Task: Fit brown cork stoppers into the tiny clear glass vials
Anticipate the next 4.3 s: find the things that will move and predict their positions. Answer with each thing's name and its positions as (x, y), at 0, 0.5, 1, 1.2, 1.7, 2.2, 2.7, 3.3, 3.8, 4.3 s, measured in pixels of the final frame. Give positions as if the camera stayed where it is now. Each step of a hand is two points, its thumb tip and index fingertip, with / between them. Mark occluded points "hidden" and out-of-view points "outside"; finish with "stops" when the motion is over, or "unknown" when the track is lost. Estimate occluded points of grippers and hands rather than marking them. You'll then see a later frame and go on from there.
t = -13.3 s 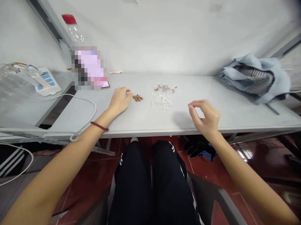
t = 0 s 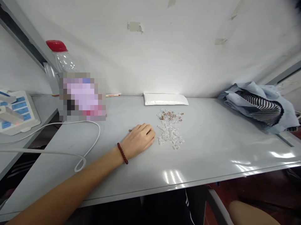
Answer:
tiny clear glass vial: hidden hidden hidden hidden hidden (156, 119) (155, 128) hidden hidden hidden
left hand: (154, 137)/(150, 139) (148, 132)/(146, 133) (147, 132)/(146, 133) (147, 132)/(146, 133) (147, 131)/(146, 133) (149, 129)/(149, 126) (151, 130)/(149, 136) (150, 135)/(152, 132) (148, 131)/(148, 133) (148, 130)/(148, 132)

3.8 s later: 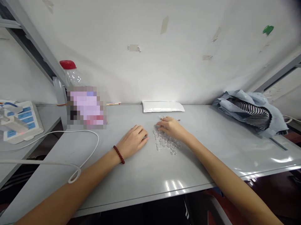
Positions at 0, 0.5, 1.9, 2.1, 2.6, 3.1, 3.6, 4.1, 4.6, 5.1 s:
tiny clear glass vial: hidden hidden hidden hidden hidden hidden (171, 129) (154, 136) hidden hidden
left hand: (147, 138)/(146, 140) (146, 137)/(147, 139) (150, 133)/(152, 135) (151, 134)/(153, 137) (140, 139)/(144, 137) (143, 135)/(141, 139) (145, 136)/(144, 138) (151, 136)/(148, 145) (146, 142)/(148, 139) (145, 136)/(144, 138)
right hand: (159, 128)/(156, 128) (165, 129)/(162, 130) (153, 135)/(150, 137) (153, 135)/(151, 137) (161, 130)/(159, 132) (179, 121)/(176, 122) (174, 130)/(174, 132) (155, 139)/(155, 141) (167, 128)/(167, 130) (168, 131)/(169, 132)

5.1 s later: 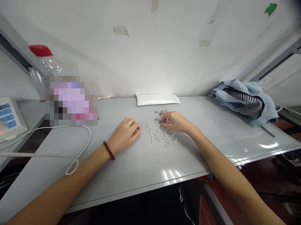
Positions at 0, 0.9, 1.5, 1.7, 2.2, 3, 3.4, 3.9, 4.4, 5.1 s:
tiny clear glass vial: hidden hidden hidden hidden hidden hidden hidden (147, 125) (153, 123) (174, 117)
left hand: (139, 130)/(139, 132) (143, 135)/(141, 143) (132, 127)/(133, 127) (135, 130)/(138, 126) (137, 132)/(141, 134) (139, 131)/(141, 135) (138, 131)/(141, 134) (140, 131)/(143, 129) (135, 130)/(134, 135) (138, 134)/(141, 133)
right hand: (163, 123)/(164, 124) (146, 141)/(141, 139) (156, 122)/(153, 121) (162, 119)/(159, 118) (162, 120)/(159, 117) (156, 126)/(156, 125) (160, 119)/(155, 119) (152, 128)/(147, 125) (154, 126)/(151, 126) (175, 117)/(176, 118)

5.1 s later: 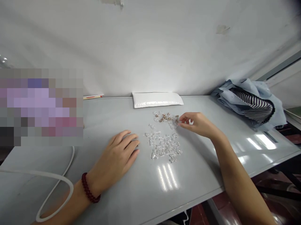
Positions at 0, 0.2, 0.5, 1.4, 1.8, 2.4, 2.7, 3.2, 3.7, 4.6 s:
tiny clear glass vial: hidden hidden hidden hidden (117, 160) (118, 149) (133, 152) (141, 152) (147, 165) hidden
left hand: (136, 149)/(140, 145) (135, 146)/(138, 144) (137, 144)/(139, 142) (134, 145)/(136, 134) (112, 162)/(103, 167) (123, 151)/(124, 155) (136, 153)/(142, 151) (143, 154)/(139, 158) (145, 164)/(137, 175) (134, 146)/(135, 151)
right hand: (179, 123)/(180, 123) (177, 126)/(177, 124) (175, 126)/(174, 125) (167, 135)/(166, 138) (167, 136)/(164, 139) (172, 136)/(170, 138) (169, 136)/(167, 139) (159, 148)/(155, 141) (148, 164)/(147, 168) (177, 118)/(174, 114)

